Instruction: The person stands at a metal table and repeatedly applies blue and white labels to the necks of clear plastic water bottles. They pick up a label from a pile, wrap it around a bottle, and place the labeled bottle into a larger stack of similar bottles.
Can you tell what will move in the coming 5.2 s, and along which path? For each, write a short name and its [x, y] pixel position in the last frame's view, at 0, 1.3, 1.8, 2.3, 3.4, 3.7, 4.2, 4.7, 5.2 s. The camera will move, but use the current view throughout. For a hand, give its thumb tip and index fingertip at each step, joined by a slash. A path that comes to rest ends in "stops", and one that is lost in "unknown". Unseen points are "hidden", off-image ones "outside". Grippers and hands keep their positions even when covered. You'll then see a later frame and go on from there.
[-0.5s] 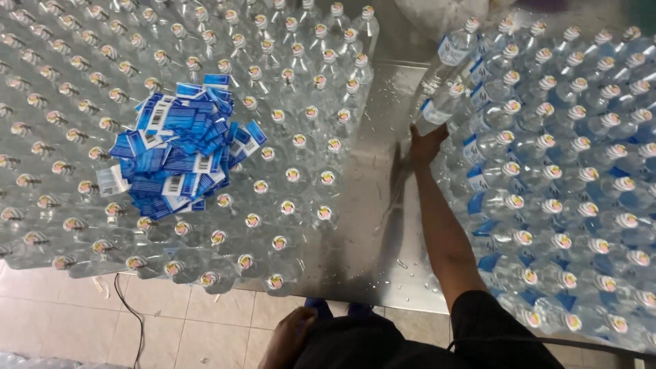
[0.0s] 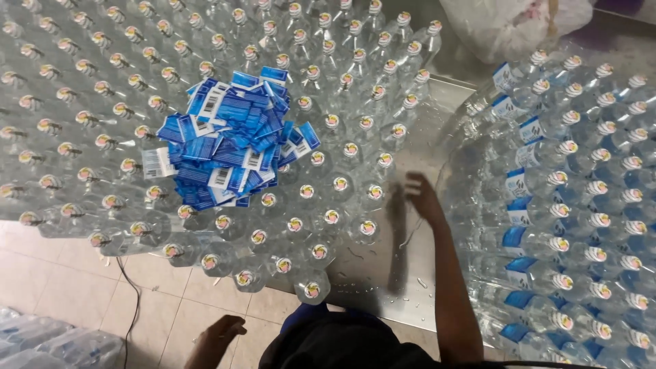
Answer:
clear plastic water bottle: [358, 229] [415, 270] [424, 258] stops
blue and white sleeve label: hidden [298, 203] [218, 264] [342, 284] [431, 300] [448, 310] [447, 295] [467, 299] [449, 298]
blue and white sleeve label: hidden [313, 202] [281, 158] [263, 151] stops
left hand: [241, 323]/[243, 324] [279, 205]/[274, 209] [211, 274]/[209, 275] [347, 265]/[324, 226] [415, 240]/[425, 284] [435, 261]/[442, 305] [455, 290]/[439, 277] [457, 297]/[450, 279] [432, 283]/[431, 277]
right hand: [409, 194]/[408, 175] [436, 284]/[458, 262] [289, 175]/[292, 170] [332, 283]/[331, 260] [394, 330]/[407, 331] [472, 271]/[466, 288] [482, 286]/[499, 268] [460, 305]/[478, 282] [463, 307]/[457, 284]

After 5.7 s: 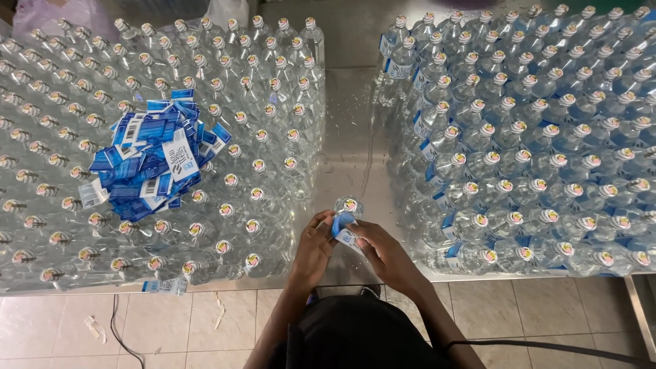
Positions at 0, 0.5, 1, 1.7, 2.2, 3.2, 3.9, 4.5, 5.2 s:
blue and white sleeve label: [347, 230] [358, 231] [344, 202] [345, 205] [347, 204] [347, 207] [348, 213] [347, 215] [356, 218]
left hand: [327, 220]/[333, 212] [339, 221]/[345, 213] [329, 199]/[330, 193] [336, 206]/[336, 192] [331, 203]/[340, 192] [331, 200]/[336, 193] [325, 202]/[336, 196] [324, 207]/[331, 198] [339, 214]/[339, 209]
right hand: [359, 243]/[347, 226] [378, 224]/[368, 217] [365, 210]/[352, 195] [356, 207]/[346, 194] [350, 207]/[348, 193] [353, 217]/[355, 194] [351, 225]/[361, 199] [364, 221]/[364, 206] [371, 222]/[377, 211]

